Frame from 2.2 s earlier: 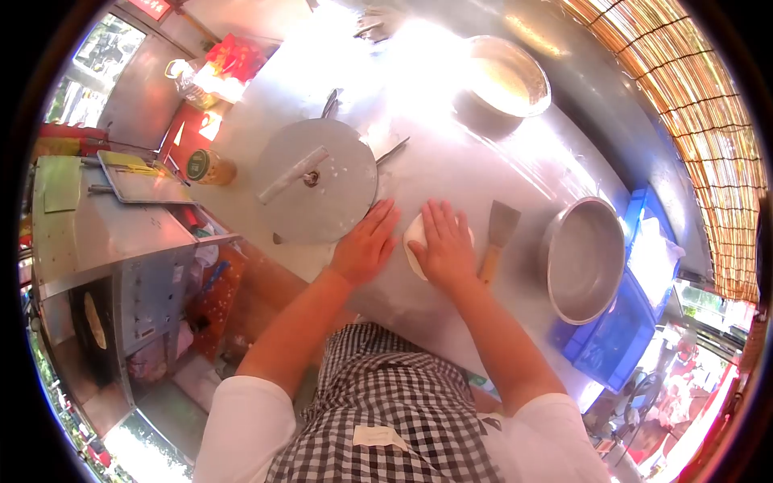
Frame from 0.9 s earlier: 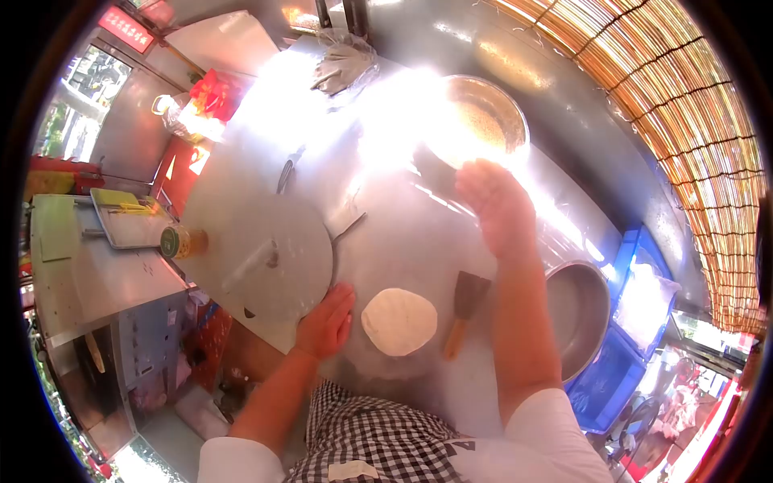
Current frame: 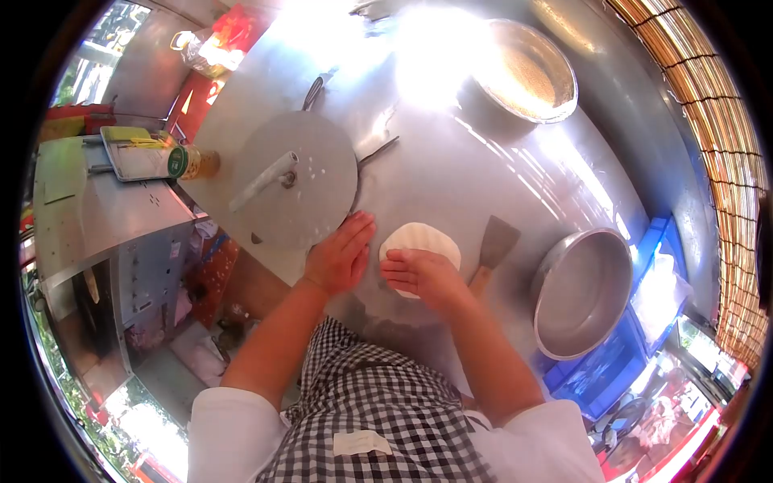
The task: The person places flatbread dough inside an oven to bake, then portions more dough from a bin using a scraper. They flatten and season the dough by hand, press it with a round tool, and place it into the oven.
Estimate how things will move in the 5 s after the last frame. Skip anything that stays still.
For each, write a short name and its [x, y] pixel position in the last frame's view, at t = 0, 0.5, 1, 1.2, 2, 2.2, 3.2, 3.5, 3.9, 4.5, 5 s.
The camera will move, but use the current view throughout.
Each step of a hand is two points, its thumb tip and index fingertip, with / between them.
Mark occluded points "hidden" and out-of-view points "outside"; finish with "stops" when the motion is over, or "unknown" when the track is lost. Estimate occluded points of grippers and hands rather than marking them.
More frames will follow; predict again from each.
wooden-handled scraper: [490, 257] [490, 257] [490, 257] [490, 257] [490, 257] [490, 257] [490, 257] [490, 257] [490, 257] [498, 251] [507, 291]
left hand: [364, 247]/[373, 225] [361, 250]/[369, 230] [436, 277]/[455, 248] [440, 276]/[457, 238] [423, 324]/[455, 300] [436, 328]/[469, 299] [422, 320]/[444, 279] [397, 312]/[413, 272] [366, 315]/[377, 279] [352, 307]/[360, 277] [262, 207]/[244, 180]
right hand: [405, 250]/[389, 256] [443, 242]/[415, 241] [496, 287]/[471, 279] [511, 307]/[488, 297] [516, 319]/[495, 311] [513, 317]/[492, 309] [498, 289]/[474, 279] [446, 249]/[435, 237] [420, 251]/[405, 240] [468, 269]/[481, 250] [481, 282]/[500, 266]

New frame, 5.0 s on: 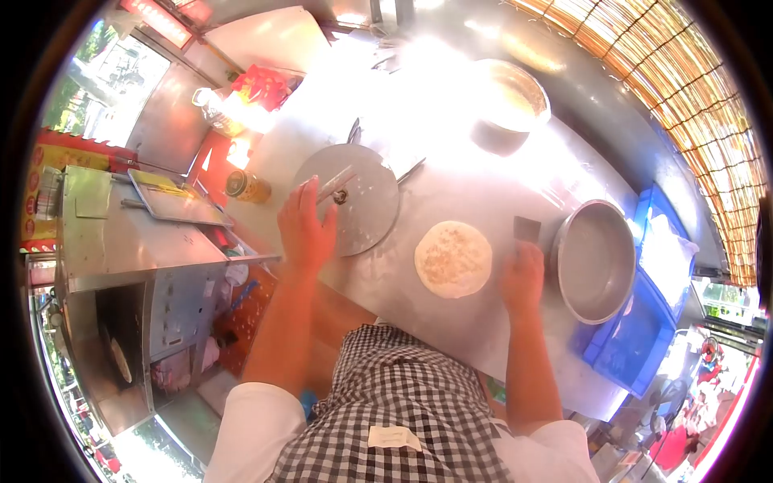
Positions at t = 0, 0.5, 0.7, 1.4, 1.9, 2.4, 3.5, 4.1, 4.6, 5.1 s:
round metal press with handle: [343, 199] [341, 181] [343, 190] [323, 245] [330, 257] [335, 256] [449, 260] stops
wooden-handled scraper: [525, 237] [525, 237] [525, 237] [525, 237] [525, 237] [525, 237] [543, 250] stops
left hand: [331, 203]/[317, 180] [321, 179]/[307, 169] [314, 193]/[300, 182] [298, 257]/[288, 249] [308, 266]/[299, 259] [316, 267]/[303, 257] [449, 269]/[449, 256] [429, 236]/[430, 219] [442, 255]/[437, 215] [445, 254]/[446, 216]
right hand: [507, 259]/[519, 243] [544, 267]/[555, 254] [587, 260]/[595, 251] [480, 259]/[478, 251] [585, 265]/[593, 258] [522, 262]/[521, 254] [525, 264]/[536, 250] [483, 264]/[496, 237] [465, 257]/[482, 230] [468, 251]/[484, 225]

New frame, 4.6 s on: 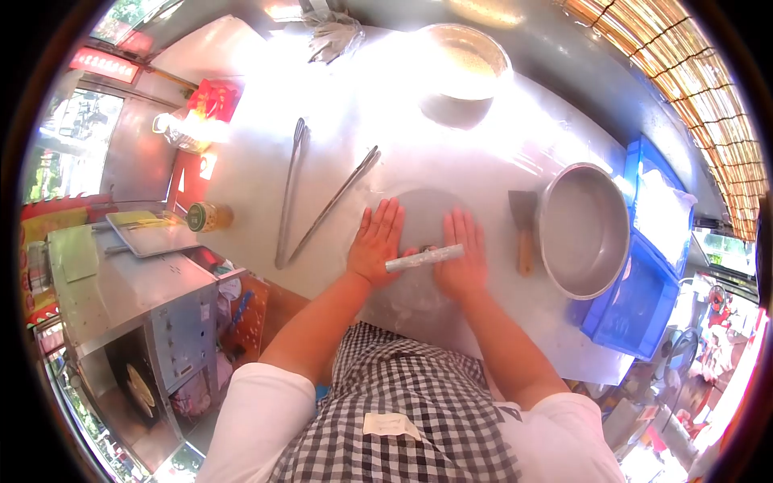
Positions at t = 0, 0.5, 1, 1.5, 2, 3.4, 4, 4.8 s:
left hand: [411, 250]/[399, 209] [414, 250]/[407, 210] [412, 248]/[408, 206] [419, 238]/[412, 202] [422, 270]/[416, 229] [427, 256]/[413, 206] [428, 263]/[413, 212] [426, 277]/[414, 227]

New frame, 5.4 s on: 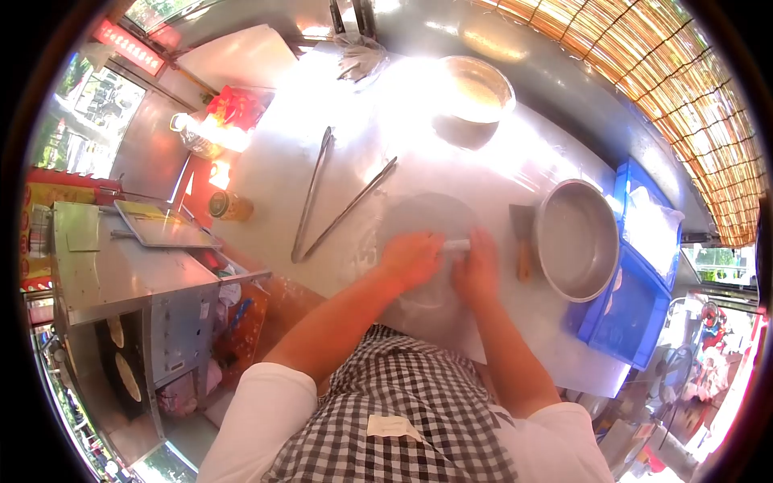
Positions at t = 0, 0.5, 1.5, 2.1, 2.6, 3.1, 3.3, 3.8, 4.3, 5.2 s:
round flatbread dough: hidden [443, 281] [429, 254] [429, 252] [416, 257] [394, 311] [379, 328] [226, 407] [156, 415] [128, 387]
round metal press with handle: [430, 250] [427, 211] [333, 207] stops
left hand: [438, 260]/[439, 243] [417, 204]/[410, 194] [326, 211]/[314, 184] [356, 258]/[345, 234] [408, 261]/[409, 253] [399, 296]/[405, 285] [398, 310]/[399, 297] [249, 375]/[244, 363] [145, 403]/[141, 402] [125, 381]/[122, 376]
right hand: [459, 257]/[473, 233] [518, 249]/[524, 234] [461, 235]/[470, 225] [460, 231]/[465, 230] [423, 260]/[430, 257] [391, 365]/[403, 357] [380, 378]/[391, 371] [275, 442]/[270, 430] [212, 415]/[211, 404] [146, 392]/[148, 386]

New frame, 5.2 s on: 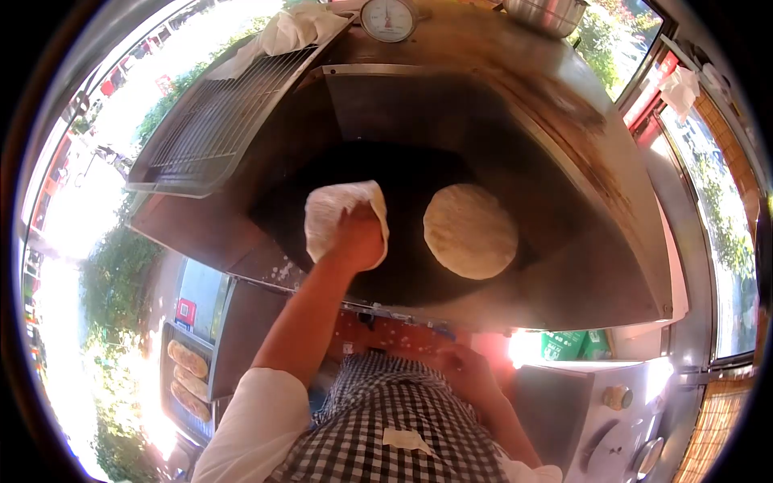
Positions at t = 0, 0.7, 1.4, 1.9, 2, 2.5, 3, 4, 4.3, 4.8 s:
round flatbread dough: [344, 221] [377, 238] [385, 238] [394, 239] [395, 239] [406, 234] [412, 239] [427, 234] [433, 232] [442, 230]
left hand: [373, 229]/[371, 212] [370, 226]/[357, 199] [407, 234]/[384, 198] [415, 230]/[396, 195] [420, 221]/[403, 185] [429, 294]/[433, 252] [403, 306]/[395, 256] [463, 300]/[472, 255] [474, 296]/[486, 250] [461, 299]/[474, 258]
right hand: [439, 359]/[443, 352] [417, 325]/[418, 315] [430, 327]/[432, 319] [439, 339]/[440, 331] [437, 340]/[439, 332] [441, 344]/[442, 337] [440, 340]/[441, 331] [457, 324]/[457, 317] [458, 325]/[459, 318] [469, 321]/[470, 315]

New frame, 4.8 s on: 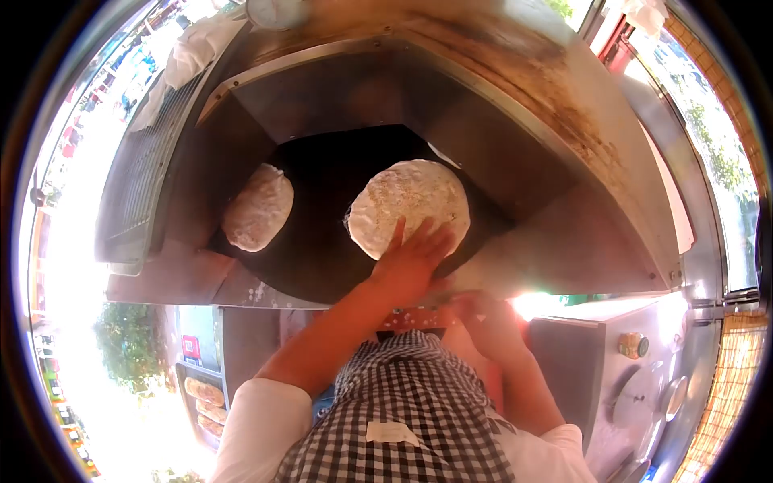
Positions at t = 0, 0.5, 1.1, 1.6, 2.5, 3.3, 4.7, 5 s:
round flatbread dough: [408, 211] [409, 209] [413, 201] [423, 198] [441, 190] [440, 185] [430, 165] [428, 163]
left hand: [445, 282]/[451, 234] [429, 307]/[425, 250] [454, 291]/[461, 234] [419, 252]/[409, 203] [420, 214]/[401, 170] [422, 189]/[415, 152] [433, 189]/[414, 150] [424, 176]/[405, 138]
right hand: [457, 308]/[457, 299] [455, 293]/[454, 284] [454, 291]/[454, 282] [457, 294]/[459, 287] [466, 300]/[466, 292] [474, 310]/[476, 300] [464, 310]/[466, 302] [466, 311]/[469, 301]

